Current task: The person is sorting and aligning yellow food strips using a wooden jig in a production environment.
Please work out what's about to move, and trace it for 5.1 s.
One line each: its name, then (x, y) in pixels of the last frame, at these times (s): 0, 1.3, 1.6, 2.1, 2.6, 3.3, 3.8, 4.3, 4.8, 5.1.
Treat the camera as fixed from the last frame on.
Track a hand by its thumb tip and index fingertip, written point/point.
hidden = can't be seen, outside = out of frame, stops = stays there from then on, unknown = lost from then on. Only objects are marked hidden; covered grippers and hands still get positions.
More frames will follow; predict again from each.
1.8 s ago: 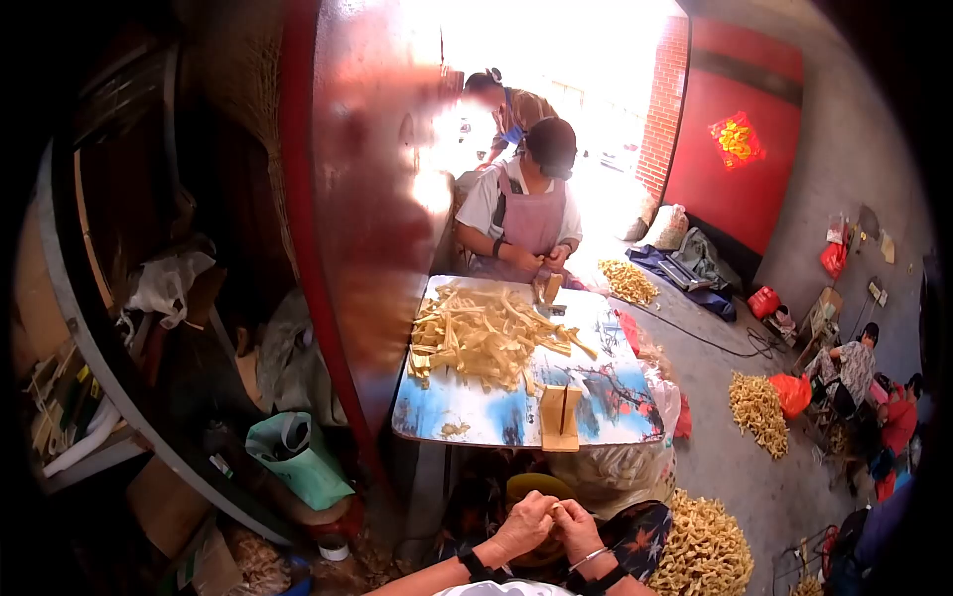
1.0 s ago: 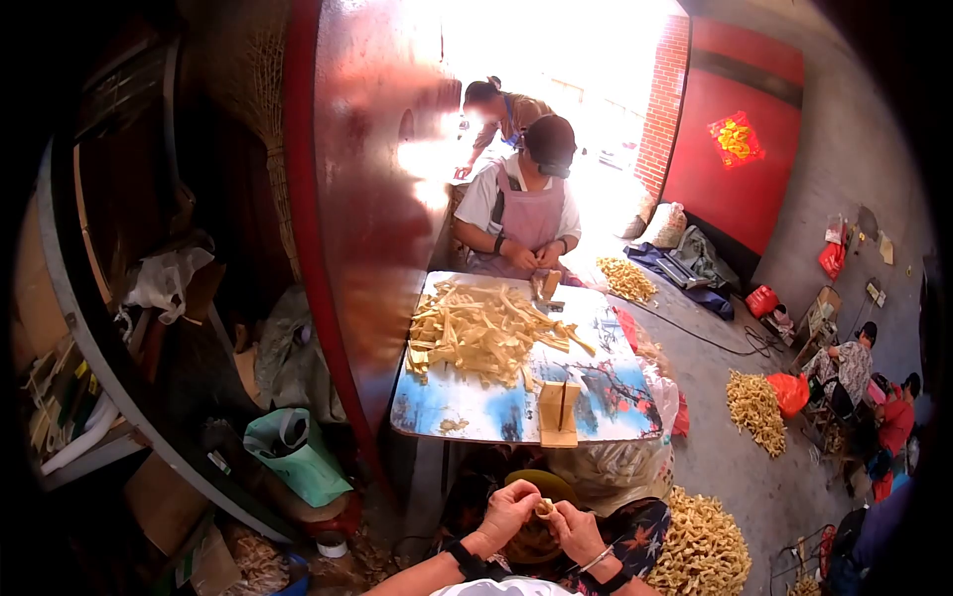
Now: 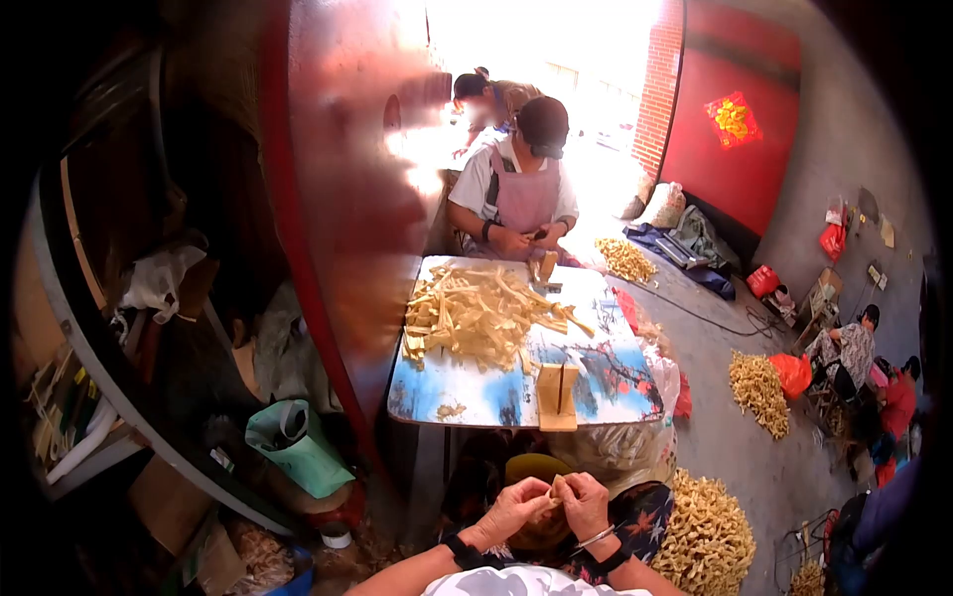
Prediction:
yellow food strip: (555, 493) (574, 484) (569, 487) (573, 475) (566, 391) (562, 413) (553, 448) (557, 469) (558, 499) (569, 508)
left hand: (549, 497)/(553, 494) (575, 496)/(580, 497) (571, 501)/(576, 493) (562, 493)/(563, 501) (553, 391)/(549, 391) (571, 410)/(574, 409) (562, 444)/(565, 447) (554, 486)/(561, 476) (549, 498)/(555, 496) (557, 509)/(574, 497)
right hand: (559, 482)/(563, 484) (576, 474)/(571, 479) (569, 486)/(570, 489) (562, 478)/(565, 478) (579, 388)/(580, 392) (573, 422)/(568, 429) (570, 462)/(566, 459) (558, 476)/(554, 467) (563, 504)/(560, 495) (573, 495)/(566, 495)

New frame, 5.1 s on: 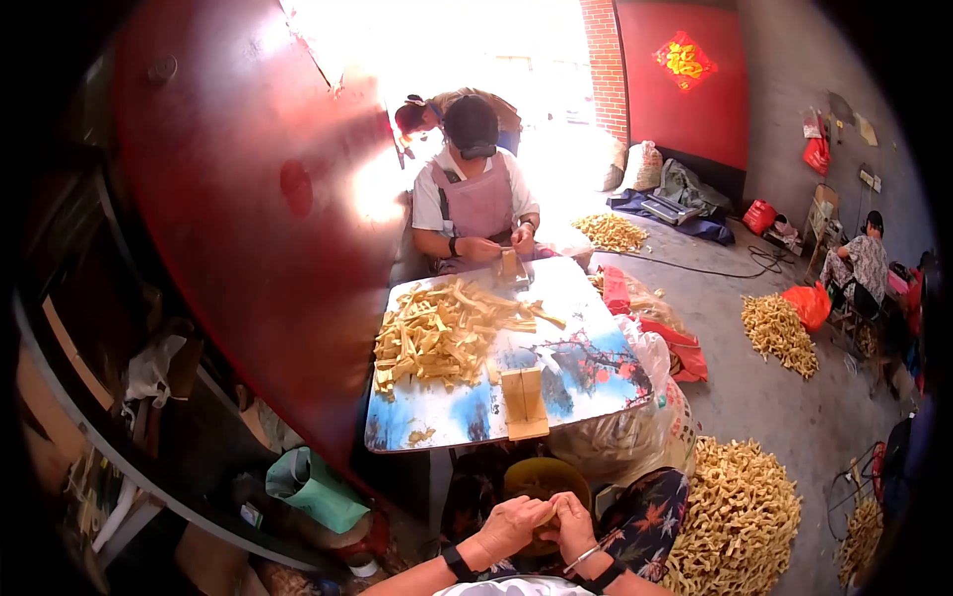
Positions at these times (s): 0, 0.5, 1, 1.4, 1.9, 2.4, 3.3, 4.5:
yellow food strip: (551, 517) (538, 509) (537, 493) (528, 493) (530, 511) (538, 506) (530, 490) (525, 388)
left hand: (535, 520)/(550, 506) (534, 508)/(539, 499) (534, 504)/(531, 499) (518, 491)/(521, 488) (533, 504)/(542, 500) (533, 510)/(533, 502) (532, 483)/(533, 483) (509, 390)/(508, 393)
right hand: (556, 502)/(548, 503) (541, 501)/(533, 504) (539, 493)/(533, 496) (534, 505)/(537, 506) (527, 496)/(527, 487) (537, 482)/(540, 488) (526, 497)/(530, 493) (541, 380)/(546, 382)

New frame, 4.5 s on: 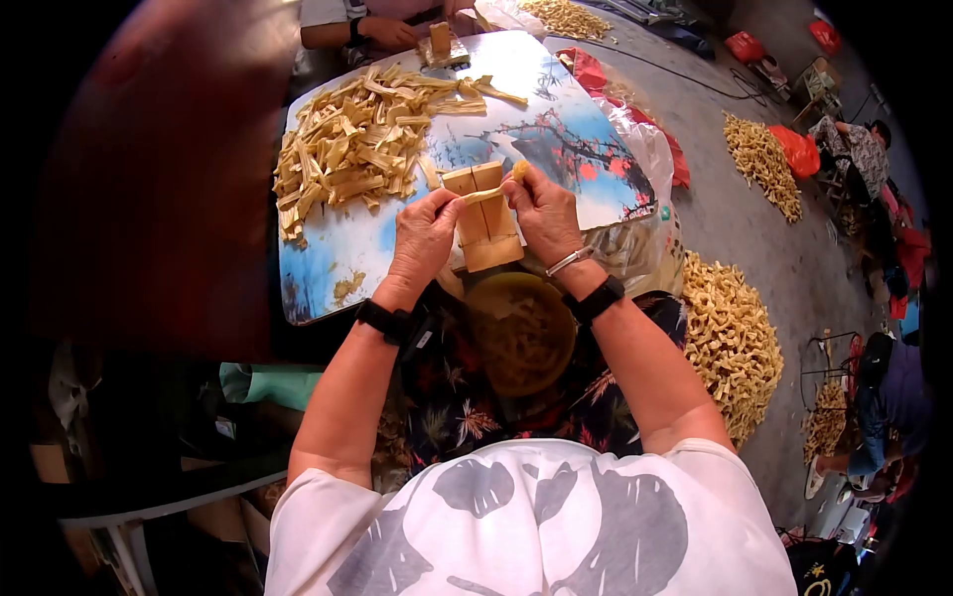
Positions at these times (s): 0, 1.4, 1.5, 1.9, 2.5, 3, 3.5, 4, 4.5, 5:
yellow food strip: (482, 195) (510, 362) (518, 392) (527, 371) (513, 362) (501, 349) (527, 345) (530, 363) (481, 205) (444, 210)
left hand: (459, 202)/(458, 205) (518, 360)/(524, 365) (515, 373)/(517, 373) (513, 371)/(515, 356) (499, 364)/(494, 353) (478, 342)/(477, 332) (536, 375)/(544, 368) (515, 370)/(518, 382) (459, 214)/(459, 223) (431, 215)/(448, 217)
right hand: (506, 183)/(513, 185) (515, 410)/(516, 404) (522, 391)/(524, 388) (527, 341)/(523, 350) (522, 339)/(507, 345) (519, 363)/(521, 370) (524, 350)/(522, 351) (538, 357)/(543, 356) (513, 192)/(515, 196) (523, 208)/(527, 209)

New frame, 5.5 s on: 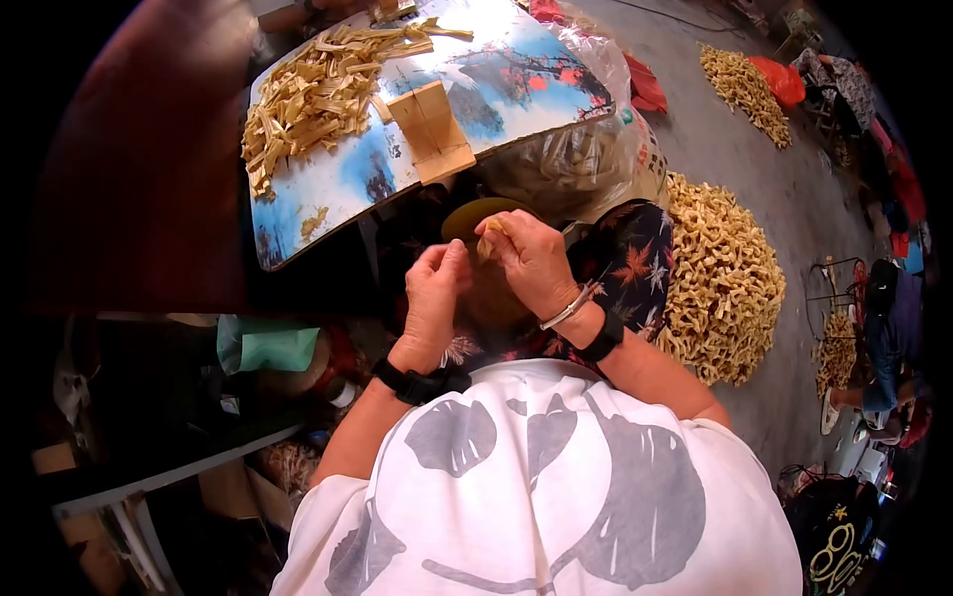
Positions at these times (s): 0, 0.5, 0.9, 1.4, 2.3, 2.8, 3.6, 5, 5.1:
yellow food strip: (485, 243) (501, 290) (492, 280) (495, 278) (484, 252) (491, 262) (425, 114) (504, 288) (508, 282)
left hand: (466, 246)/(471, 249) (479, 290)/(492, 280) (472, 270)/(487, 248) (475, 272)/(475, 254) (489, 273)/(490, 261) (474, 277)/(483, 294) (406, 119)/(409, 132) (480, 291)/(493, 279) (483, 289)/(499, 271)
right hand: (487, 233)/(491, 231) (503, 279)/(501, 273) (488, 261)/(483, 269) (502, 262)/(486, 271) (486, 260)/(498, 247) (491, 236)/(504, 240) (446, 99)/(452, 97) (523, 278)/(517, 268) (514, 271)/(512, 263)

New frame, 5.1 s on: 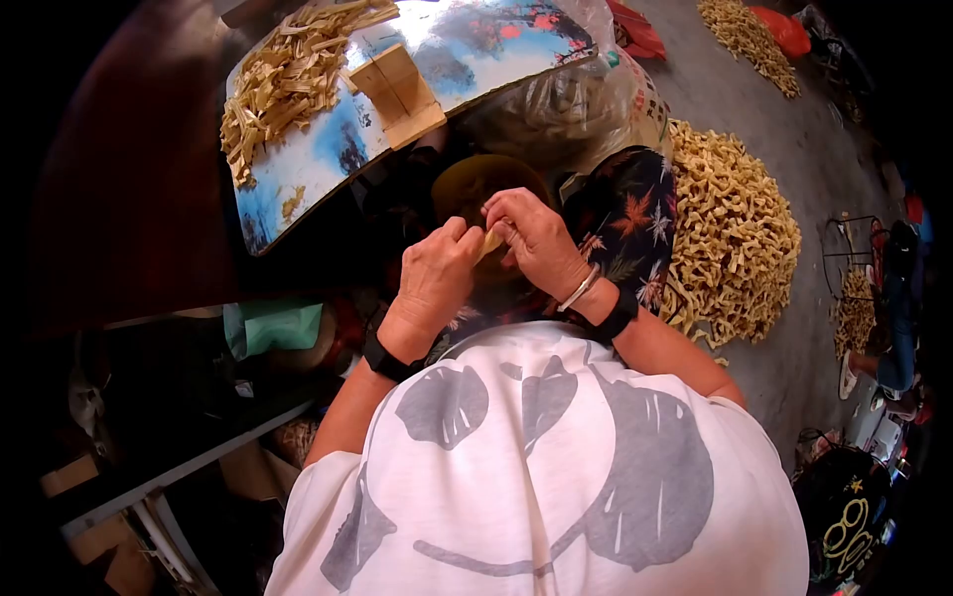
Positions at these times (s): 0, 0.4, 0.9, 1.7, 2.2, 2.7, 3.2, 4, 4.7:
yellow food strip: (490, 241) (477, 233) (473, 228) (441, 222) (467, 217) (460, 203) (464, 212) (394, 102) (378, 160)
left hand: (465, 251)/(480, 231) (462, 231)/(471, 200) (455, 230)/(458, 216) (445, 220)/(447, 210) (471, 243)/(471, 238) (450, 233)/(455, 230) (450, 232)/(462, 235) (377, 117)/(385, 126) (356, 110)/(365, 107)
right hand: (495, 229)/(492, 221) (478, 223)/(474, 226) (488, 210)/(470, 220) (464, 233)/(472, 222) (467, 202)/(475, 205) (449, 224)/(466, 208) (454, 199)/(459, 204) (409, 79)/(420, 82) (452, 86)/(457, 91)

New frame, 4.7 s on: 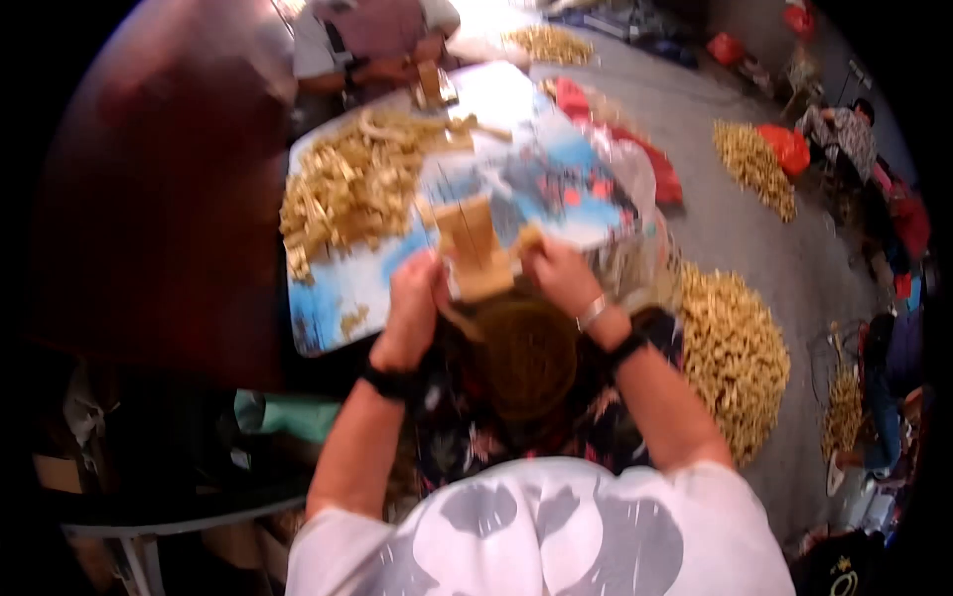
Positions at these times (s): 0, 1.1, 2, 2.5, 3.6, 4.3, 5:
yellow food strip: (453, 310) (506, 405) (537, 377) (523, 372) (528, 355) (470, 236) (464, 292)
left hand: (441, 257)/(448, 255) (510, 382)/(522, 383) (530, 386)/(541, 365) (513, 372)/(513, 372) (506, 380)/(510, 381) (448, 239)/(452, 250) (462, 281)/(475, 282)
right hand: (526, 254)/(526, 257) (510, 408)/(508, 400) (542, 365)/(526, 367) (537, 368)/(533, 379) (514, 371)/(517, 366) (491, 222)/(493, 227) (524, 301)/(531, 289)

